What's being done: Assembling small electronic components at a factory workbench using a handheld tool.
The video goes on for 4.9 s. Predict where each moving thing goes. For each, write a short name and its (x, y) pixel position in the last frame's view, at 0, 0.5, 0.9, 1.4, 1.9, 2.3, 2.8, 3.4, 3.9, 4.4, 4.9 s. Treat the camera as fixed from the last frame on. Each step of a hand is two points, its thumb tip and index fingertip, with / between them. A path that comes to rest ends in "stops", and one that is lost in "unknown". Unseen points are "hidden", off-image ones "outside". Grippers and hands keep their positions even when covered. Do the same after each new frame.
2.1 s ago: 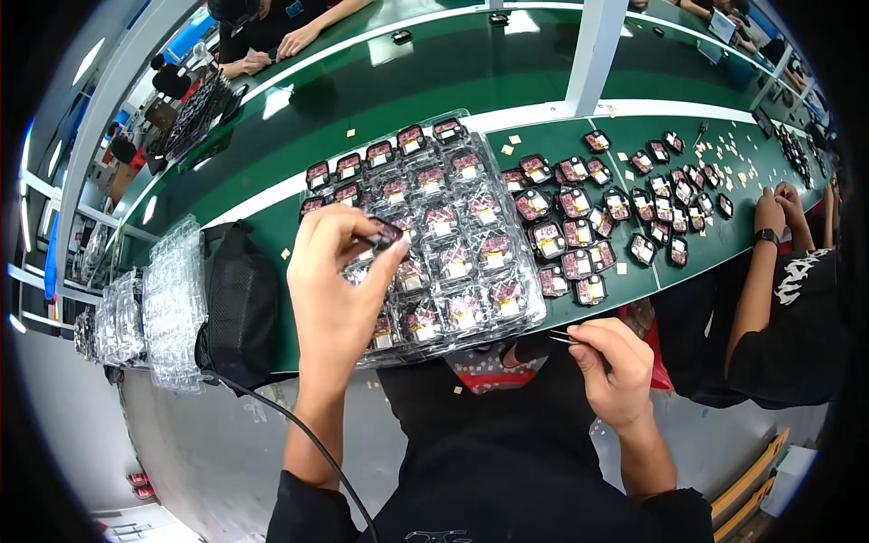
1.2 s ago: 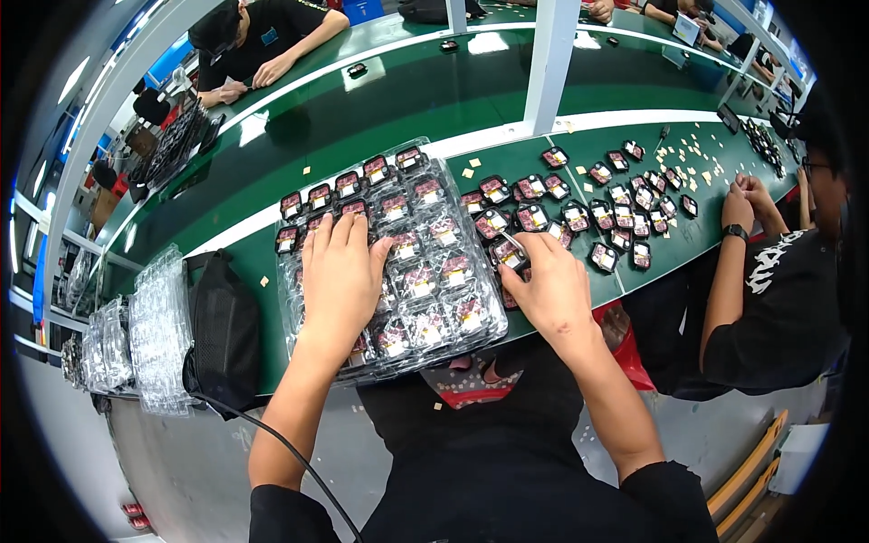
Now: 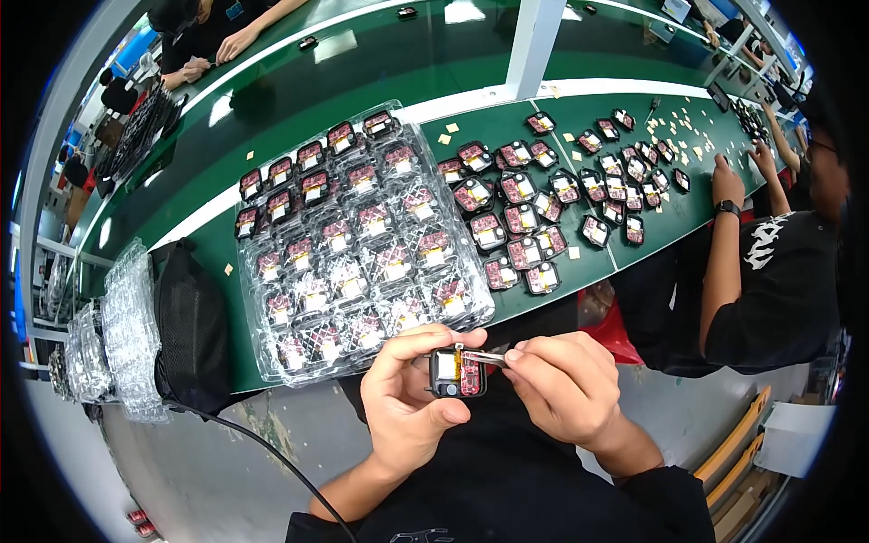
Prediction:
metal tweezers: (489, 357) (492, 363) (491, 358) (491, 361) (485, 351) (546, 285) (540, 275) (549, 268) (556, 261) (538, 421) (508, 371)
black module with red circuit board: (458, 373) (462, 380) (468, 379) (465, 379) (462, 368) (322, 321) hidden hidden hidden hidden hidden
black module with red circuit board: (542, 278) (542, 278) (542, 278) (542, 278) (542, 278) (542, 278) (538, 280) (544, 286) (561, 241) (539, 377) (467, 368)
left hand: (462, 428)/(444, 333) (467, 428)/(452, 336) (478, 422)/(455, 336) (482, 421)/(456, 337) (476, 409)/(452, 330) (352, 383)/(293, 272) unknown
right hand: (514, 364)/(511, 350) (511, 368)/(513, 354) (513, 363)/(515, 350) (512, 367)/(515, 352) (513, 358)/(507, 345) (546, 297)/(550, 282) (527, 299)/(545, 264) (526, 300)/(548, 272) (555, 273)/(564, 260) (517, 399)/(528, 392) (491, 392)/(488, 332)

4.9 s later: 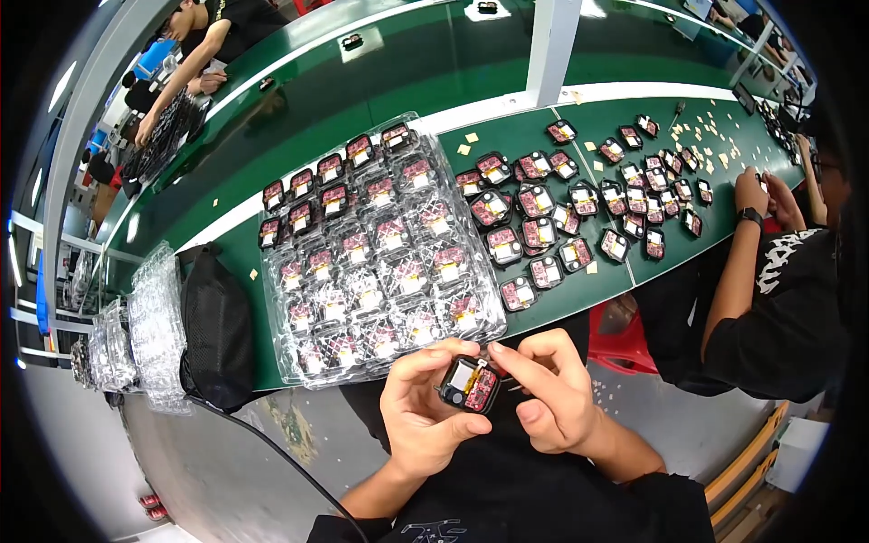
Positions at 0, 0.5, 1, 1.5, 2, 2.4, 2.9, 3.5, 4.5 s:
metal tweezers: (513, 387) (489, 359) (492, 355) (493, 360) (497, 361) (497, 361) (532, 296) (524, 317) (517, 392)
black module with red circuit board: (470, 384) (463, 363) (465, 370) (467, 376) (471, 377) (472, 379) (423, 362) (369, 189) (375, 185)
black module with red circuit board: (516, 295) (516, 295) (516, 295) (516, 295) (516, 295) (516, 295) (516, 295) (526, 308) (498, 360)
left hand: (492, 434)/(446, 357) (455, 397)/(438, 339) (454, 403)/(444, 335) (460, 407)/(447, 341) (472, 412)/(452, 341) (477, 412)/(453, 342) (430, 402)/(395, 329) (385, 193)/(367, 183) (413, 257)/(383, 212)
right hand: (496, 405)/(495, 349) (494, 375)/(493, 340) (518, 360)/(515, 344) (511, 364)/(513, 349) (507, 369)/(516, 352) (505, 369)/(516, 353) (531, 309)/(538, 294) (518, 328)/(532, 304) (507, 373)/(508, 357)

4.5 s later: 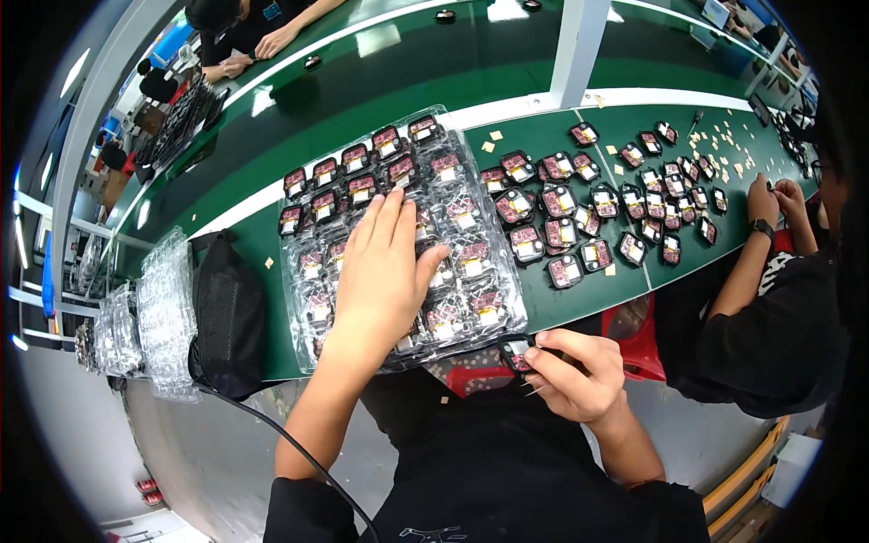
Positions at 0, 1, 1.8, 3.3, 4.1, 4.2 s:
metal tweezers: (535, 390) (534, 369) (527, 378) (511, 364) stops
black module with red circuit board: (517, 357) (515, 352) (518, 362) (490, 380) stops
left hand: (435, 251)/(407, 205) (351, 239)/(309, 203) (351, 250)/(328, 209) (501, 413)/(468, 347) stops

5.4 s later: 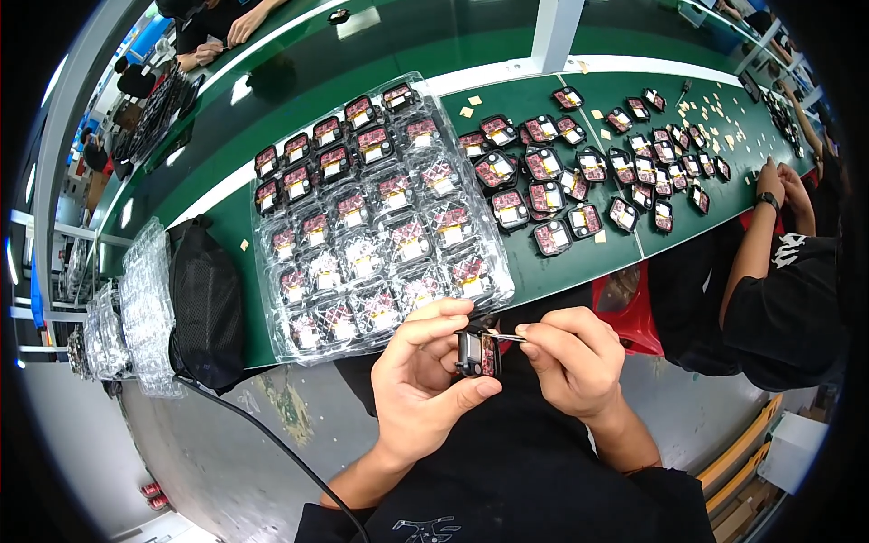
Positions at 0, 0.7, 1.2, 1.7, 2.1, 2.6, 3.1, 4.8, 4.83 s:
metal tweezers: (508, 337) (499, 342) (549, 266) (548, 276) (549, 276) (547, 281) (550, 290) (498, 343) (498, 343)
black module with red circuit board: (478, 354) (477, 360) (389, 212) (417, 129) stops
black module with red circuit board: (551, 238) (551, 238) (550, 260) (548, 260) (548, 259) (546, 260) (547, 262) (481, 355) (481, 354)
left hand: (496, 387)/(461, 315) (494, 391)/(456, 322) (408, 230)/(370, 207) (437, 142)/(412, 128) (421, 152)/(414, 131) (429, 164)/(417, 127) (428, 168)/(415, 126) (506, 394)/(482, 327) (507, 393)/(480, 326)
right hand: (516, 344)/(525, 328) (516, 341)/(522, 325) (535, 281)/(555, 260) (539, 286)/(553, 267) (539, 286)/(553, 267) (540, 286)/(553, 264) (545, 285)/(558, 262) (518, 358)/(527, 340) (516, 358)/(526, 340)

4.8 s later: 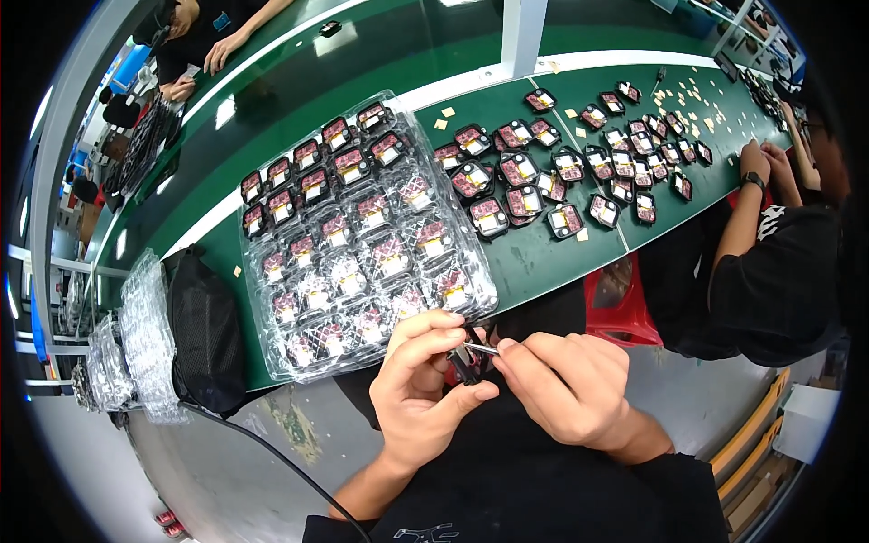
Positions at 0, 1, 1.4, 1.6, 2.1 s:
left hand: (498, 397)/(465, 334) (488, 390)/(445, 320) (466, 392)/(449, 315) (463, 393)/(451, 313) (477, 392)/(452, 313)

